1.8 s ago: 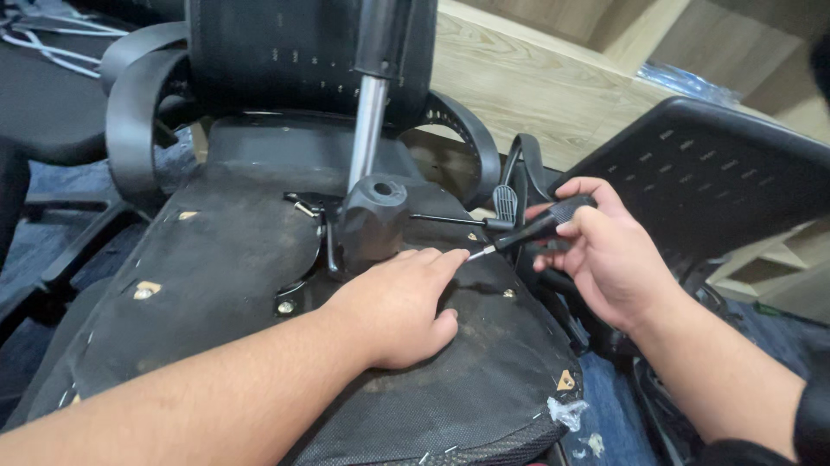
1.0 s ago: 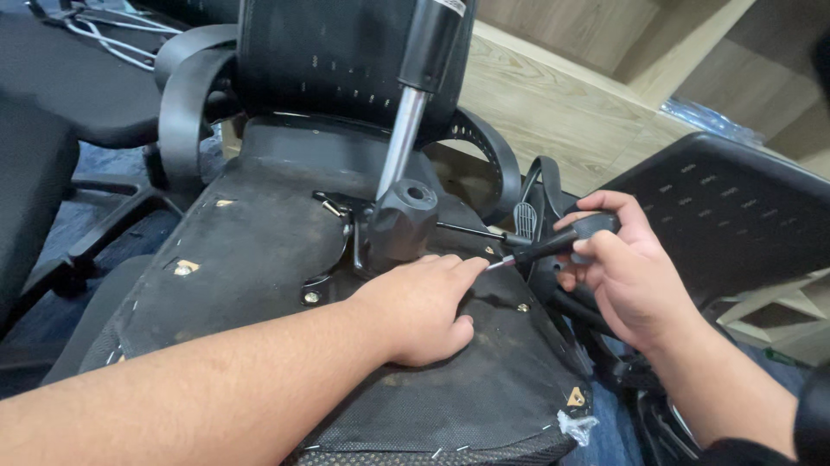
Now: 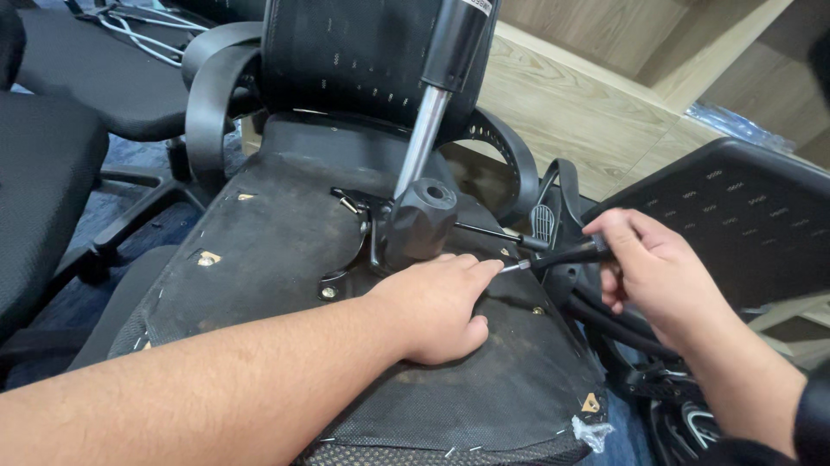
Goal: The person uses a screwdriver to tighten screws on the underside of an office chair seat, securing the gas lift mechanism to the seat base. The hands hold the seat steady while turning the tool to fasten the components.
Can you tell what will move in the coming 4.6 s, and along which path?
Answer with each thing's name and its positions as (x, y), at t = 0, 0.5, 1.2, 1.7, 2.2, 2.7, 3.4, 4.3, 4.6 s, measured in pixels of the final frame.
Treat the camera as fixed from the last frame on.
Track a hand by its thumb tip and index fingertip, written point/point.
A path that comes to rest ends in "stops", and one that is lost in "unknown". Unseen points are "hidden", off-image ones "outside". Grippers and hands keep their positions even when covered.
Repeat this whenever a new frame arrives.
right hand: (604, 223)/(581, 231) (613, 231)/(593, 221) (599, 233)/(590, 223) (595, 232)/(585, 231) (596, 236)/(594, 221) (603, 229)/(595, 216) (599, 223)/(584, 226) (588, 222)/(584, 216) (593, 223)/(577, 214)

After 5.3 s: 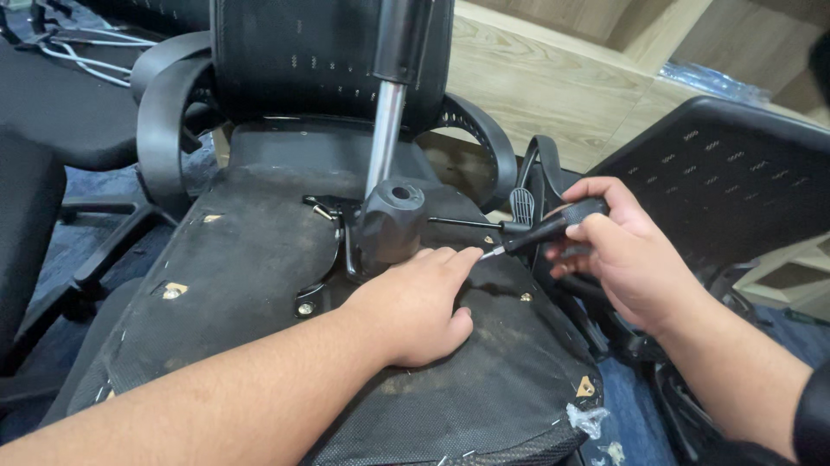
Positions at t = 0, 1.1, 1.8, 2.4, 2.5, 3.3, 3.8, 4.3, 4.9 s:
right hand: (583, 229)/(574, 206) (578, 200)/(554, 210) (585, 227)/(578, 196) (591, 199)/(564, 214) (584, 211)/(567, 218) (588, 204)/(570, 208) (581, 192)/(560, 206) (581, 205)/(563, 213) (583, 228)/(578, 203)

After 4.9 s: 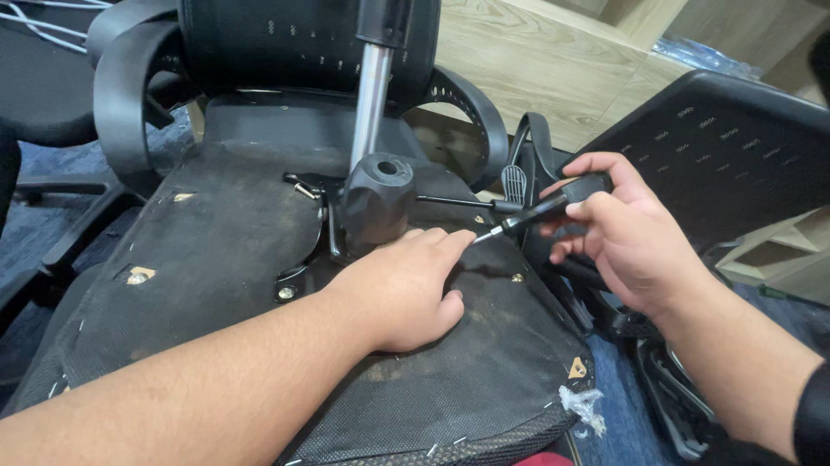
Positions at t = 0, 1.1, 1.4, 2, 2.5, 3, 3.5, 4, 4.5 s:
right hand: (579, 205)/(574, 179) (576, 178)/(557, 194) (599, 193)/(575, 174) (577, 189)/(559, 198) (572, 194)/(560, 169) (589, 198)/(580, 179) (570, 213)/(568, 171) (579, 189)/(565, 180) (564, 181)/(549, 191)

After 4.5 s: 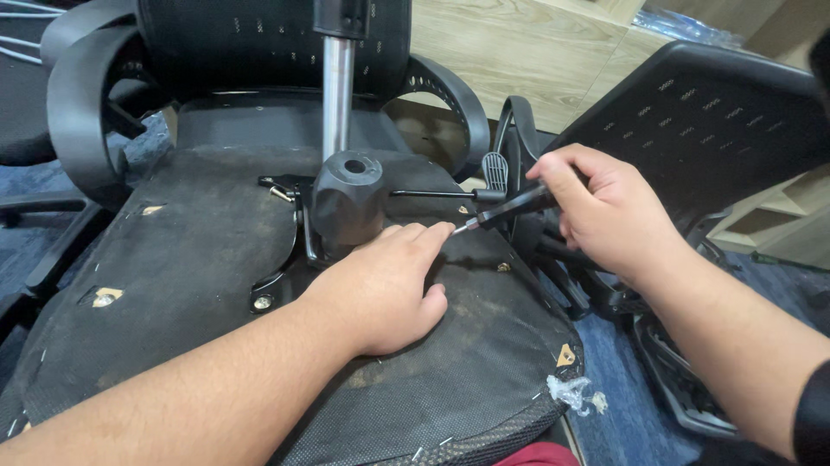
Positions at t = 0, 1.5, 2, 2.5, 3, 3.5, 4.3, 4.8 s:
right hand: (544, 168)/(531, 178) (558, 152)/(533, 171) (556, 163)/(531, 182) (555, 170)/(543, 162) (560, 176)/(552, 163) (573, 160)/(553, 166) (577, 177)/(556, 164) (565, 174)/(547, 168)

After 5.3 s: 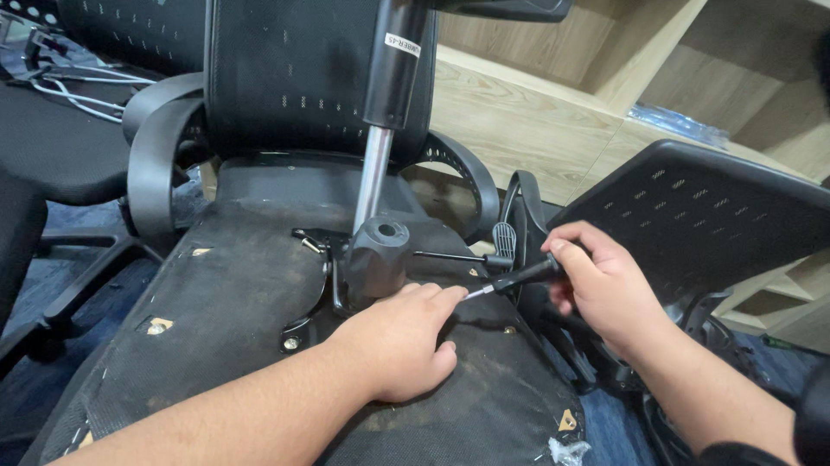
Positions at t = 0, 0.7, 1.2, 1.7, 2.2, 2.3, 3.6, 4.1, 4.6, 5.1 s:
right hand: (552, 239)/(541, 249) (569, 254)/(553, 239) (567, 226)/(542, 238) (561, 238)/(547, 248) (559, 239)/(545, 243) (561, 246)/(553, 233) (554, 244)/(544, 247) (574, 259)/(562, 237) (576, 260)/(564, 245) (572, 229)/(543, 242)

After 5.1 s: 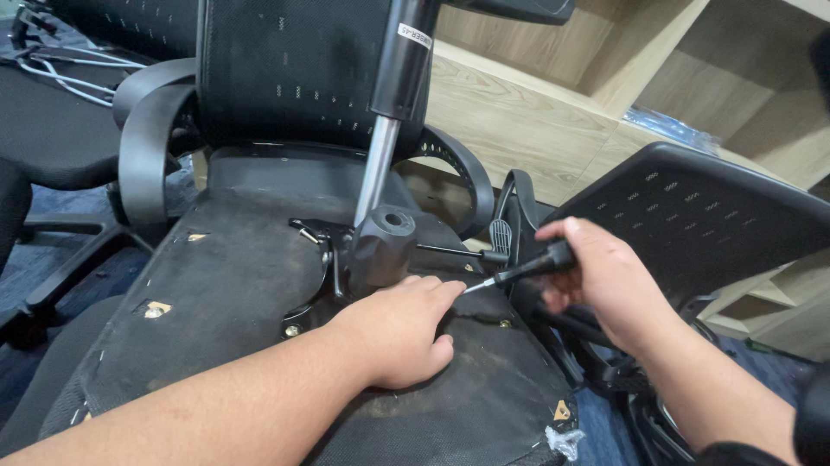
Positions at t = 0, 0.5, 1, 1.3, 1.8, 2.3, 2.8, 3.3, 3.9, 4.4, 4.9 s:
right hand: (569, 225)/(539, 237) (551, 238)/(539, 248) (544, 243)/(535, 236) (563, 223)/(539, 244) (555, 234)/(546, 240) (565, 233)/(558, 219) (561, 258)/(565, 223) (566, 257)/(562, 228) (554, 238)/(546, 229) (566, 243)/(556, 226) (569, 244)/(560, 227)

